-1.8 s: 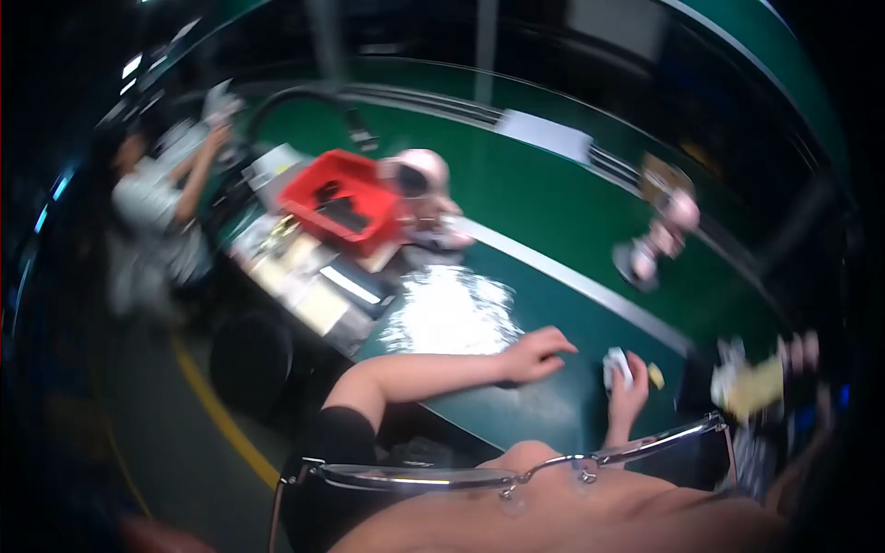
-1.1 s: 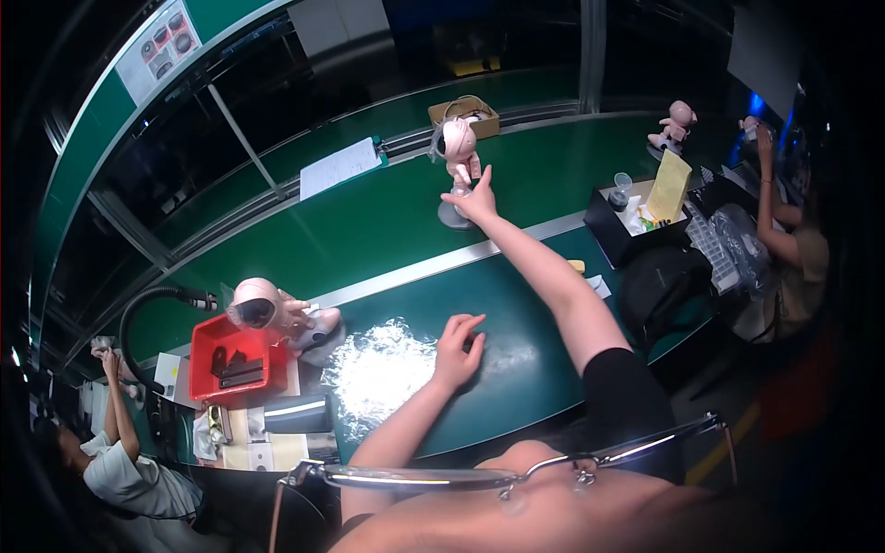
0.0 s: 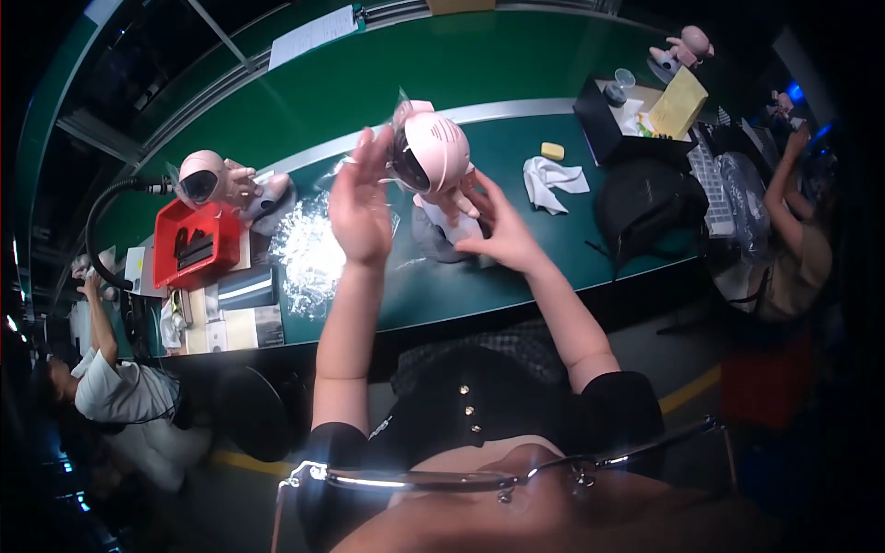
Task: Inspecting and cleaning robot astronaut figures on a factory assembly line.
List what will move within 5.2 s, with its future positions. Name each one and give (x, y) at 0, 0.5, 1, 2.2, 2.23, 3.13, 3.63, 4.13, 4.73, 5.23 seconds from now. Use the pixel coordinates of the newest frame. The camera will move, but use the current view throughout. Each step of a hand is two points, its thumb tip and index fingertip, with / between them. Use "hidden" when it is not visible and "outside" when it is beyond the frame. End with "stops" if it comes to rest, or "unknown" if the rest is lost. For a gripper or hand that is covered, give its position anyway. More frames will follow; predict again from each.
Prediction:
pink astronaut figure: (438, 182) (426, 176) (426, 176) (426, 176) (426, 176) (426, 176) (424, 174) (429, 172) (432, 182) (418, 167)
white cleaning cloth: (552, 182) (537, 188) (464, 226) (522, 218) (525, 215) (531, 220) (466, 184) (454, 200) (460, 198) (456, 184)
clear protective film: (397, 135) (341, 155) (305, 200) (304, 242) (304, 242) hidden hidden hidden hidden hidden
left hand: (340, 168)/(366, 130) (289, 183)/(313, 143) (275, 216)/(280, 191) (317, 256)/(295, 236) (325, 255)/(299, 231) (377, 264)/(350, 233) (462, 202)/(421, 166) (451, 216)/(437, 172) (418, 155)/(453, 132) (364, 110)/(403, 91)
right hand: (462, 237)/(479, 172) (541, 204)/(545, 203) (469, 233)/(474, 223) (534, 208)/(540, 203) (537, 208)/(542, 202) (542, 190)/(545, 179) (471, 178)/(460, 160) (476, 194)/(463, 177) stops

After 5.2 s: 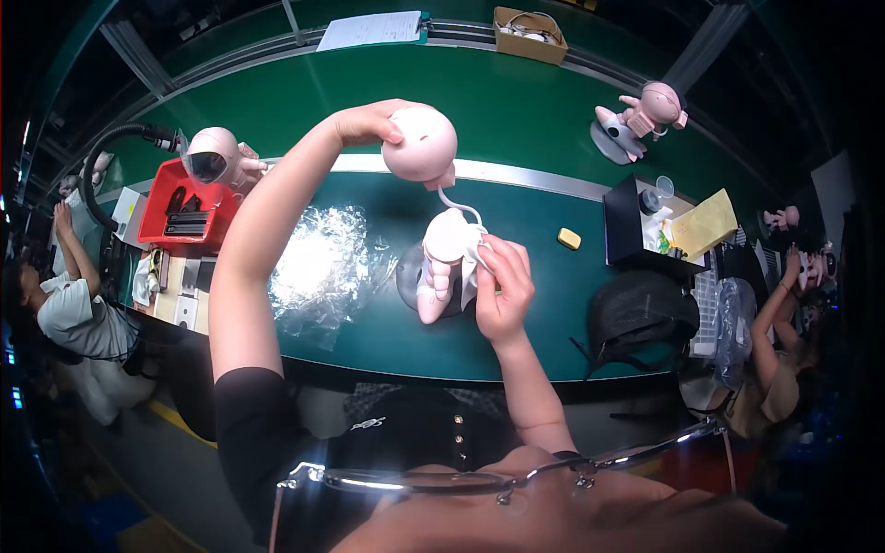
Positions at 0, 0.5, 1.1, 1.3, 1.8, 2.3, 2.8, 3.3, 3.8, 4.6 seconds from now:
pink astronaut figure: (437, 228) (431, 230) (460, 250) (454, 265) (455, 248) (462, 267) (454, 266) (458, 264) (501, 283) (473, 288)
white cleaning cloth: (470, 260) (461, 225) (504, 252) (489, 247) (490, 238) (490, 326) (539, 289) (505, 302) (558, 281) (558, 281)
left hand: (402, 144)/(447, 132) (394, 144)/(440, 148) (423, 229)/(485, 175) (419, 245)/(502, 201) (444, 282)/(430, 231) (418, 270)/(443, 240) (427, 252)/(444, 233) (423, 253)/(441, 232) (499, 314)/(483, 254) (498, 338)/(482, 276)
right hand: (486, 266)/(480, 249) (457, 263)/(468, 229) (518, 262)/(516, 239) (497, 271)/(486, 250) (495, 253)/(478, 237) (497, 319)/(494, 305) (534, 305)/(541, 290) (532, 281)/(517, 272) (453, 338)/(572, 267) (536, 307)/(609, 246)

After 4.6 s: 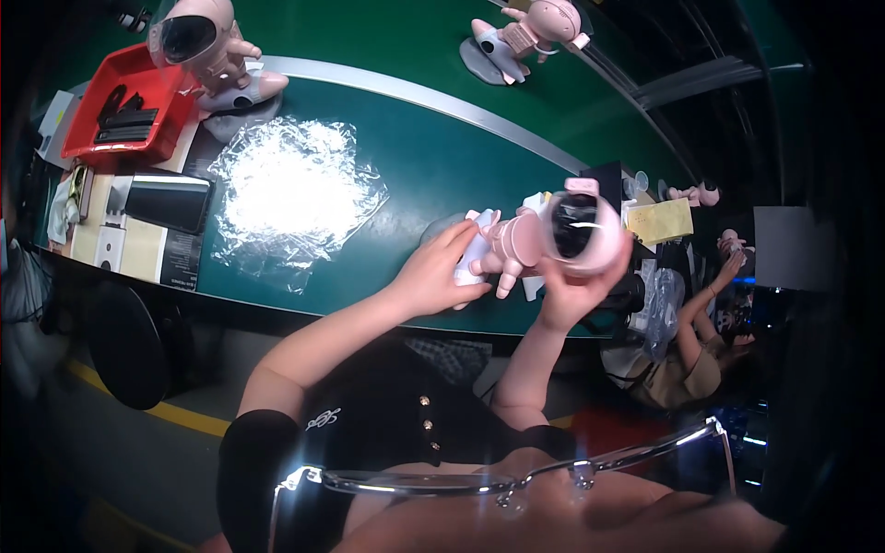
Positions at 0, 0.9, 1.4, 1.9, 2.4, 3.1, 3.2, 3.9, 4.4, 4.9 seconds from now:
pink astronaut figure: (523, 242) (534, 257) (545, 223) (575, 50) (493, 4) stops
pink astronaut figure: (523, 39) (523, 39) (523, 39) (523, 39) (431, 14) (437, 175) (431, 196) (455, 213) (478, 241) (486, 248)
clear protective film: hidden hidden hidden hidden hidden (462, 115) (446, 146) (250, 134) (266, 195) hidden
left hand: (485, 289)/(471, 223) (461, 345)/(418, 203) (445, 303)/(405, 167) (431, 240)/(421, 186) (426, 241)/(422, 199) (455, 241)/(394, 116) (489, 254)/(447, 117) (260, 187)/(244, 123) (303, 234)/(264, 171) (460, 326)/(447, 224)
right hand: (546, 266)/(618, 224) (592, 277)/(563, 217) (579, 232)/(594, 190) (562, 47)/(611, 48) (423, 32)/(461, 13) (449, 239)/(439, 170) (450, 260)/(435, 193) (468, 253)/(547, 180) (547, 277)/(553, 176) (611, 219)/(551, 177)

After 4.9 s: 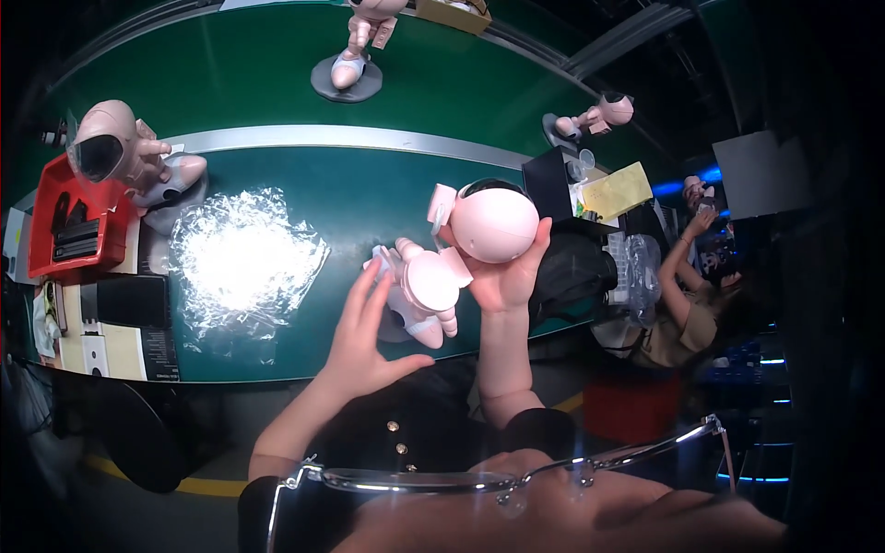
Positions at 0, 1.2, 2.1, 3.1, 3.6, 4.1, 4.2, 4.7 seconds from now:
pink astronaut figure: (445, 270) (444, 252) (489, 259) (457, 260) (465, 263) (459, 267) (452, 267) (421, 248)
white cleaning cloth: hidden (474, 241) (499, 183) (493, 235) (462, 288) (428, 355) (425, 374) (397, 315)
left hand: (429, 362)/(390, 271) (417, 313)/(390, 207) (460, 296)/(472, 231) (448, 293)/(462, 225) (445, 291)/(461, 222) (445, 305)/(471, 222) (436, 317)/(443, 197) (372, 321)/(372, 276)
right hand: (558, 220)/(488, 190) (482, 263)/(484, 256) (478, 213)/(478, 193) (457, 257)/(463, 239) (448, 287)/(443, 271) (417, 329)/(391, 322) (417, 352)/(398, 342) (388, 321)/(388, 307)

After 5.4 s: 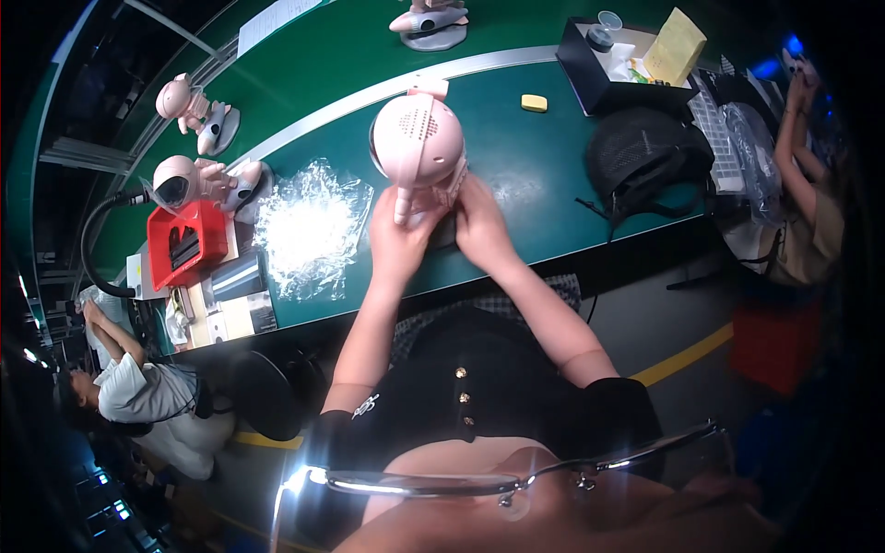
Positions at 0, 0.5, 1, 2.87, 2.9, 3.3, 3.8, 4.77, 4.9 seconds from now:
pink astronaut figure: (420, 159) (362, 168) (387, 139) outside stops
pink astronaut figure: (431, 21) (431, 21) (431, 21) (326, 35) (327, 35) (396, 101) (443, 166) stops
white cleaning cloth: (489, 176) (538, 129) (538, 129) (538, 129) (538, 129) (538, 129) (538, 129) (538, 129) hidden
clear protective film: hidden hidden hidden hidden hidden (369, 54) (412, 114) (283, 177) (254, 240)
left hand: (434, 210)/(424, 193) (365, 199)/(364, 138) (417, 203)/(399, 168) (342, 74)/(325, 61) (342, 76)/(325, 65) (405, 166)/(369, 141) (457, 251)/(413, 209) (259, 206)/(262, 176) (260, 236)/(224, 232)
right hand: (465, 203)/(451, 174) (491, 191)/(488, 155) (408, 239)/(463, 115) outside outside (401, 143)/(423, 85) (463, 186)/(464, 126) (441, 191)/(442, 115) (439, 196)/(446, 113)

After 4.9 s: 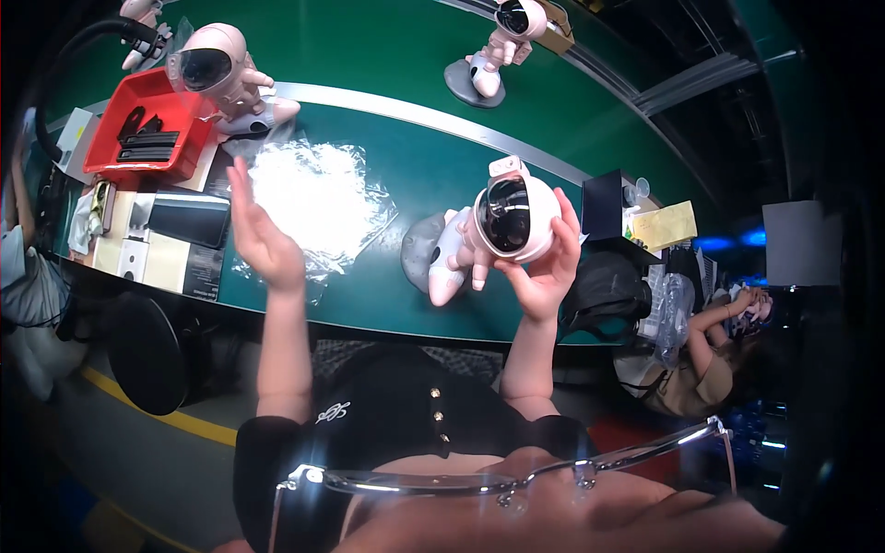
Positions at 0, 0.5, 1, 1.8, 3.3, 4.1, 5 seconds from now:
pink astronaut figure: (484, 235) (495, 243) (491, 221) (481, 215) (464, 196) (476, 208) (495, 215)
white cleaning cloth: hidden hidden hidden (555, 259) (477, 237) (406, 288) (436, 207)
left hand: (281, 193)/(237, 160) (402, 282)/(376, 196) (485, 298)/(464, 203) (482, 286)/(454, 206) (470, 261)/(458, 196) (391, 275)/(399, 257) (455, 259)/(458, 219)
right hand: (491, 266)/(555, 217) (593, 248)/(587, 199) (543, 252)/(594, 201) (554, 258)/(559, 258) (458, 270)/(457, 244) (418, 315)/(407, 283) (453, 284)/(478, 251)

